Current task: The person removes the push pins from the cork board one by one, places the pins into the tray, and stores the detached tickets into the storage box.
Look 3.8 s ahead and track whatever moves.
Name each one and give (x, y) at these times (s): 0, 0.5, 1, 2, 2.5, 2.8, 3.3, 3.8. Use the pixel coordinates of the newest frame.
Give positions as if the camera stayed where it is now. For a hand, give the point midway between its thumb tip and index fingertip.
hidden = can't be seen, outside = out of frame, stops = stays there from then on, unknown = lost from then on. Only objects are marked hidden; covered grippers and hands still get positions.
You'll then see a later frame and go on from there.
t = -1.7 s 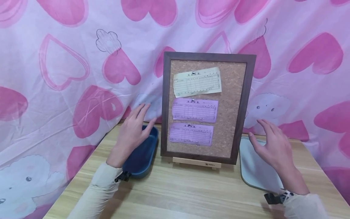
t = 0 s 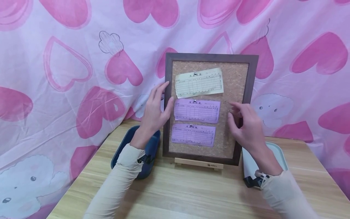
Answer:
right hand: (232, 109) (222, 106) (215, 102) (206, 85) (202, 83) (201, 79) (200, 76) (198, 76)

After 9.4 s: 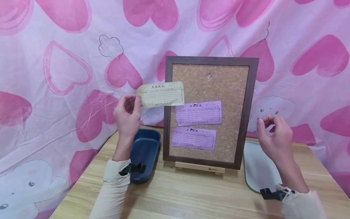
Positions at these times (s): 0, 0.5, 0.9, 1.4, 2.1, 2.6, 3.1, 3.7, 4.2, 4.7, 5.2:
pale yellow paper ticket: (161, 95) (157, 106) (153, 113) (146, 116) (148, 126) (148, 144) (148, 149) (150, 156) stops
metal push pin: (259, 119) (266, 128) (267, 134) (269, 135) (265, 147) (262, 156) (262, 161) (260, 163) stops
left hand: (138, 96) (132, 102) (128, 107) (124, 105) (132, 112) (142, 124) (144, 133) (143, 135) (147, 132) (154, 124) (162, 120)
right hand: (263, 122) (269, 133) (269, 137) (274, 139) (269, 150) (265, 160) (267, 163) (265, 165) (264, 165) (262, 154) (256, 140)

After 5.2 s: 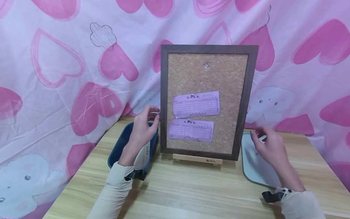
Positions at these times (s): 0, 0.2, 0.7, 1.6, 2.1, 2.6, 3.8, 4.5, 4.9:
left hand: (159, 113) (159, 112) (167, 106) (173, 102) stops
right hand: (254, 132) (254, 127) (238, 115) (199, 103) (193, 96) stops

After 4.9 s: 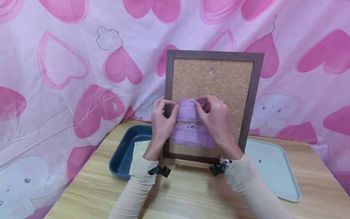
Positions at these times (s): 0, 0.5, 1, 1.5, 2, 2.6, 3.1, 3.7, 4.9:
purple paper ticket: (197, 110) (197, 111) (197, 110) (198, 110) (198, 111) (195, 112) (189, 113) (178, 113) (154, 123)
metal push pin: (196, 100) (196, 101) (196, 102) (197, 104) (204, 108) (221, 114) (239, 121) (253, 128) (264, 129)
left hand: (177, 105) (177, 105) (177, 105) (177, 105) (175, 105) (171, 104) (167, 106) (155, 108) (138, 104)
right hand: (198, 101) (197, 102) (198, 103) (199, 106) (206, 109) (224, 116) (242, 123) (256, 130) (267, 132)

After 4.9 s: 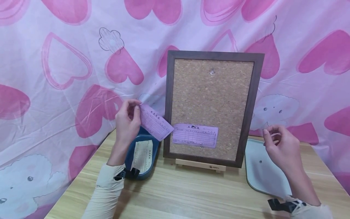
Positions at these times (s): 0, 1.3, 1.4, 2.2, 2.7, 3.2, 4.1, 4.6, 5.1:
purple paper ticket: (155, 122) (142, 149) (141, 150) (142, 153) (145, 159) stops
metal push pin: (265, 129) (259, 148) (258, 150) (261, 160) stops
left hand: (139, 104) (141, 131) (141, 133) (145, 135) (152, 130) (161, 118) (173, 125) (175, 127) (174, 129)
right hand: (268, 132) (261, 151) (261, 154) (265, 160) (266, 160) (267, 156) (267, 127) (245, 131) (218, 133)

